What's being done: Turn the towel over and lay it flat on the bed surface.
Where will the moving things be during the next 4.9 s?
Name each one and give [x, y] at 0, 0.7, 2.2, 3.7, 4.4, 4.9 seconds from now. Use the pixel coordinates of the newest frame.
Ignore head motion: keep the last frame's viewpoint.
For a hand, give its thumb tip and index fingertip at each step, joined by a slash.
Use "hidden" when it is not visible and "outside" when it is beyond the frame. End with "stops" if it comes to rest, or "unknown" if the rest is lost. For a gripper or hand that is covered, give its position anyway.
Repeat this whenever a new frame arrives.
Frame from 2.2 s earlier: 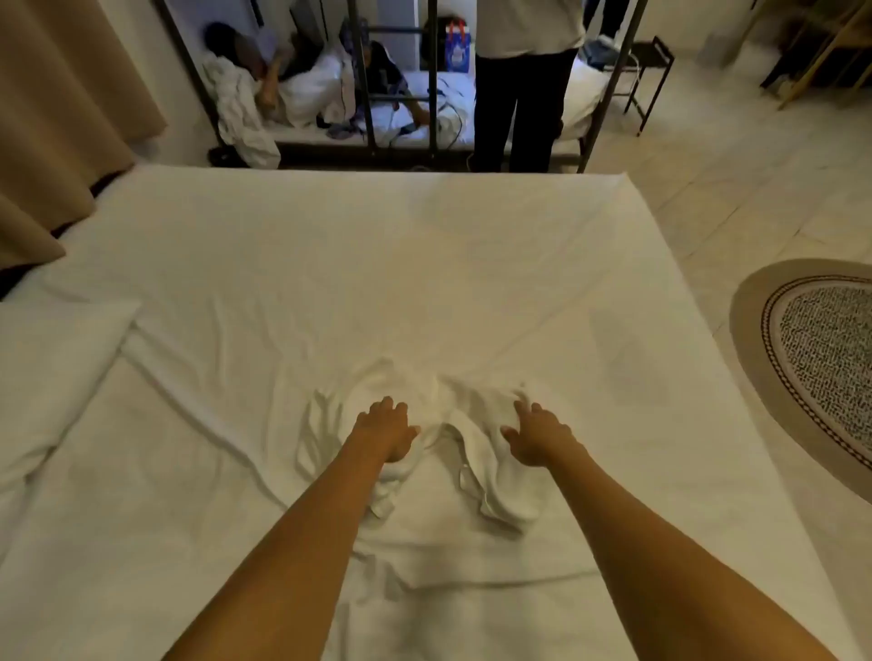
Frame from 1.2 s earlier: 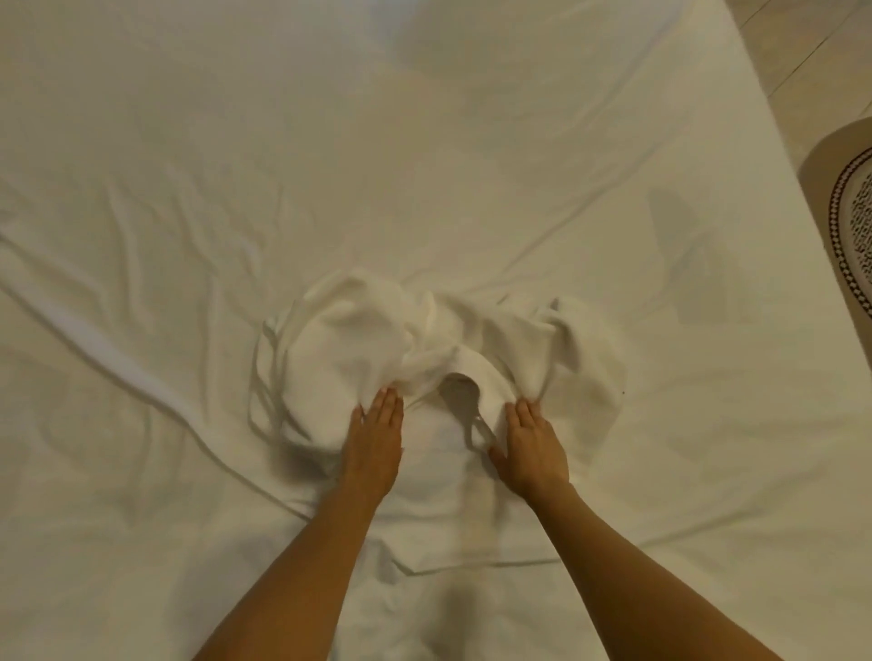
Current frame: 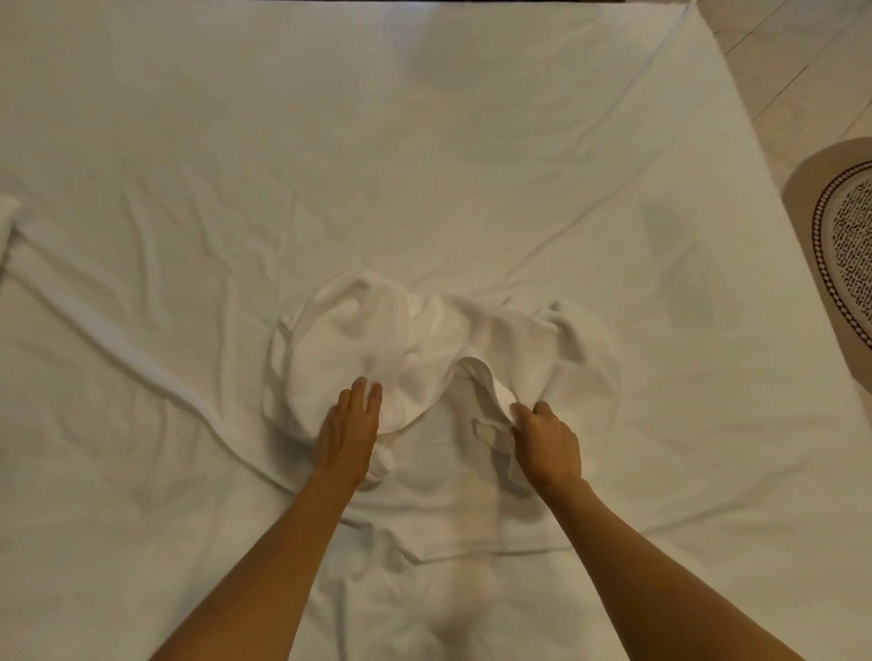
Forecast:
white towel: [439, 357] [425, 358] [440, 266] [442, 357] [450, 359] [450, 359]
left hand: [348, 467]/[365, 416] [330, 327]/[329, 273] [324, 325]/[358, 278] [361, 450]/[366, 400] [411, 389]/[410, 350] [417, 366]/[416, 326]
right hand: [520, 428]/[518, 417] [564, 330]/[574, 290] [577, 347]/[543, 308] [588, 476]/[587, 432] [455, 513]/[460, 456] [477, 500]/[451, 454]

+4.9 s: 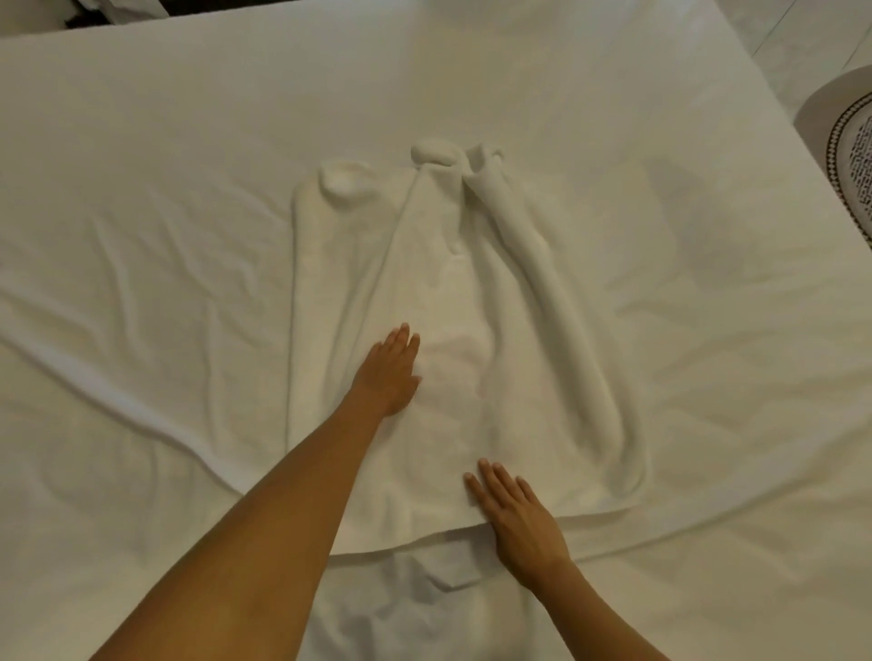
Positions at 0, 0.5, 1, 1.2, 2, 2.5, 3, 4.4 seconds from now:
white towel: [452, 354] [452, 354] [452, 354] [457, 357] [463, 352] [458, 361] [456, 337] [493, 170]
left hand: [420, 369]/[413, 326] [436, 275]/[426, 235] [428, 273]/[459, 234] [429, 264]/[450, 237] [436, 226]/[461, 217] [427, 217]/[441, 215] [378, 192]/[391, 194] outside
right hand: [505, 510]/[470, 462] [496, 552]/[472, 479] [445, 479]/[483, 458] [436, 458]/[465, 453] [481, 458]/[487, 451] [474, 451]/[488, 427] [586, 447]/[592, 405] outside

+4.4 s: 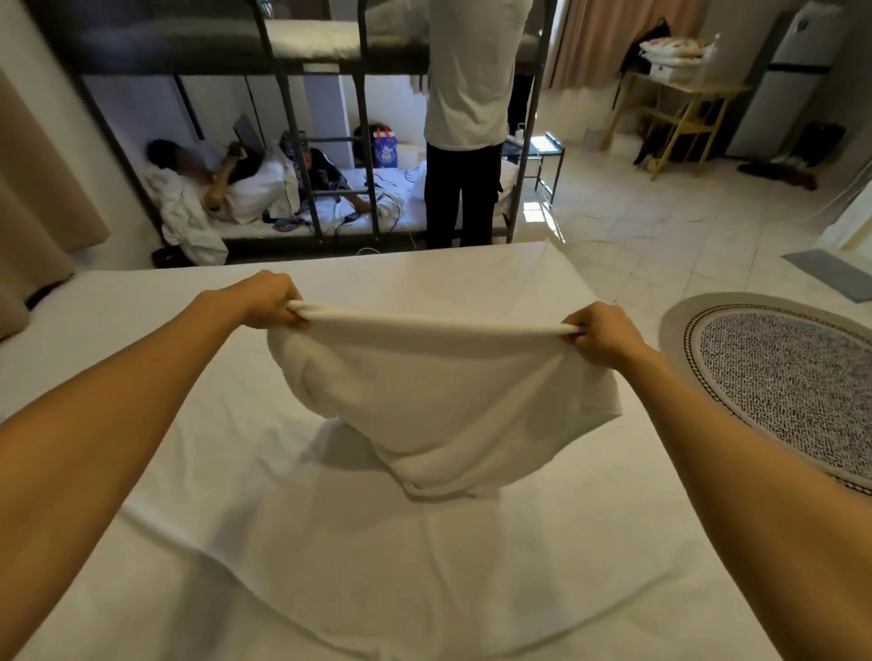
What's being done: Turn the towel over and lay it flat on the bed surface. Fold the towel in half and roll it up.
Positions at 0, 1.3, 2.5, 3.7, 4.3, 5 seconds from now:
white towel: [443, 395] [419, 389] [422, 325] [403, 446] [400, 459] [406, 470]
left hand: [308, 323]/[302, 321] [271, 295]/[261, 304] [279, 167]/[275, 169] [272, 539]/[290, 501] [283, 589]/[307, 543] [276, 630]/[299, 568]
right hand: [586, 342]/[564, 347] [577, 212]/[564, 205] [546, 173]/[531, 161] [534, 506]/[510, 488] [526, 553]/[505, 507] [575, 572]/[535, 534]

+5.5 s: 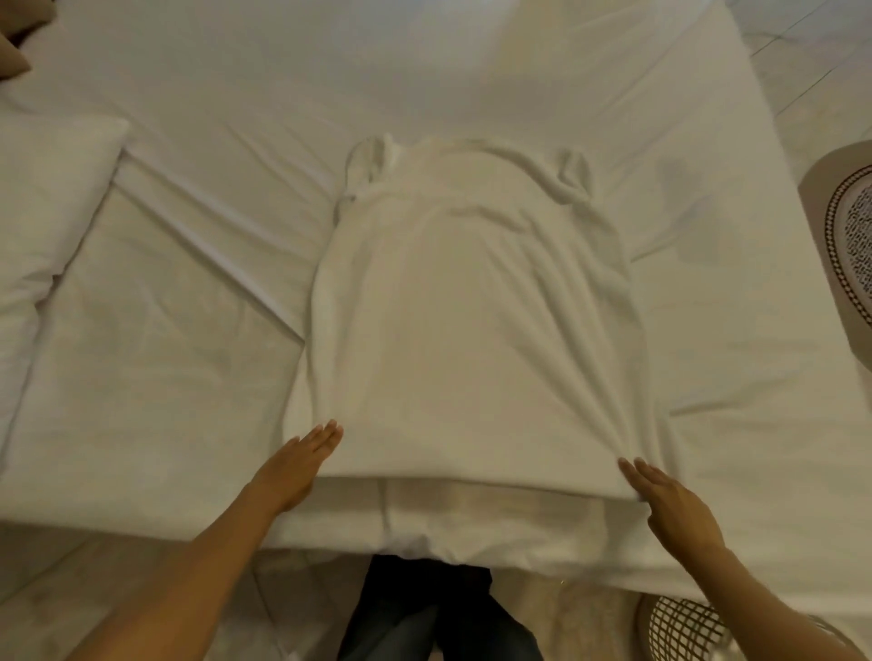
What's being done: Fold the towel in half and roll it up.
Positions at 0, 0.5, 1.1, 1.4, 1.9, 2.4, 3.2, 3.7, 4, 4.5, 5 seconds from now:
white towel: [470, 324] [475, 342] [478, 316] [474, 312] [482, 265] [485, 210] [476, 246] [479, 232] [481, 238] [480, 239] [471, 340]
left hand: [296, 458]/[338, 416] [305, 474]/[334, 434] [292, 419]/[309, 414] [286, 397]/[299, 407] [327, 225]/[346, 210] [337, 101]/[346, 87] [398, 198]/[382, 174] [410, 260]/[387, 247] [399, 297]/[380, 272] [347, 267]/[363, 238] [315, 413]/[339, 372]
right hand: [667, 504]/[624, 450] [635, 524]/[606, 478] [670, 483]/[643, 471] [669, 458]/[646, 446] [651, 265]/[634, 249] [653, 137]/[644, 121] [557, 205]/[567, 187] [548, 283]/[562, 259] [562, 310]/[572, 271] [617, 308]/[601, 276] [631, 442]/[609, 394]

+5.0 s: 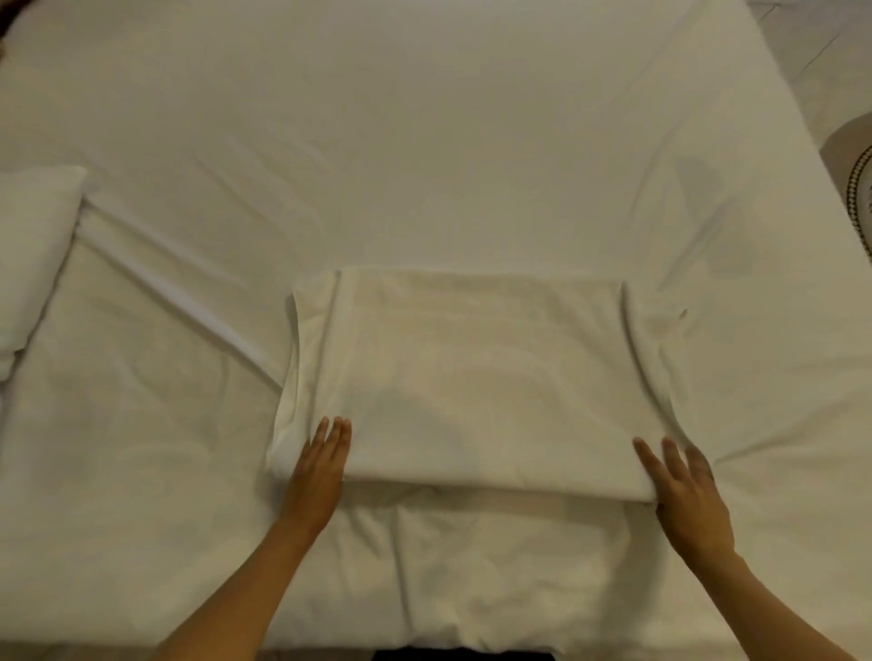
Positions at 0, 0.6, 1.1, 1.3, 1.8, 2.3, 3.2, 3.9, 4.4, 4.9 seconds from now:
white towel: [484, 384] [482, 389] [482, 389] [482, 389] [482, 389] [516, 395] [488, 391] [408, 368] [362, 370] [367, 374]
left hand: [316, 493]/[339, 439] [427, 464]/[416, 420] [533, 387]/[541, 339] [597, 361]/[628, 314] [619, 328]/[688, 306] [622, 322]/[669, 311] [580, 306]/[593, 312] [373, 287]/[403, 283] [300, 318]/[331, 291] [331, 336]/[341, 300]
right hand: [682, 500]/[649, 441] [553, 458]/[565, 420] [631, 448]/[671, 424] [648, 448]/[697, 437] [628, 450]/[675, 440] [616, 448]/[655, 437] [599, 464]/[610, 438] [357, 460]/[387, 406] [293, 426]/[331, 396] [311, 427]/[337, 395]

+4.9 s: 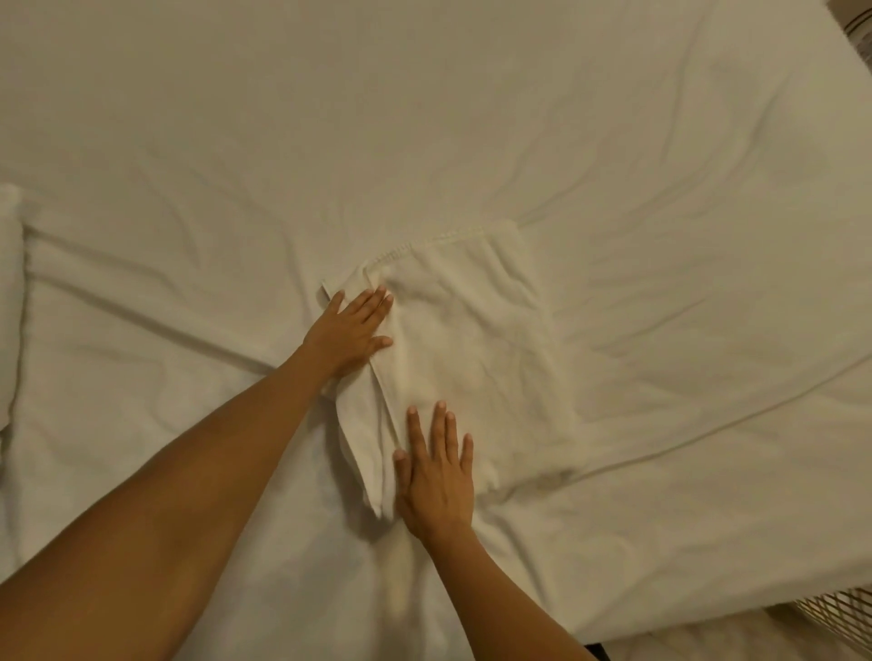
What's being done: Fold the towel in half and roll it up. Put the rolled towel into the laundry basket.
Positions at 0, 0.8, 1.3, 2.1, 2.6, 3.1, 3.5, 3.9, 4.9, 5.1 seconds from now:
white towel: [452, 365] [452, 365] [461, 383] [460, 383] [652, 301] outside hidden hidden outside outside
left hand: [389, 336]/[387, 293] [474, 319]/[535, 262] [471, 299]/[514, 264] [420, 220]/[425, 220] [447, 179]/[435, 165] outside outside outside outside outside
right hand: [401, 445]/[418, 403] [533, 406]/[571, 387] [522, 404]/[562, 391] [561, 410]/[561, 385] [784, 273]/[793, 234] outside outside outside outside outside

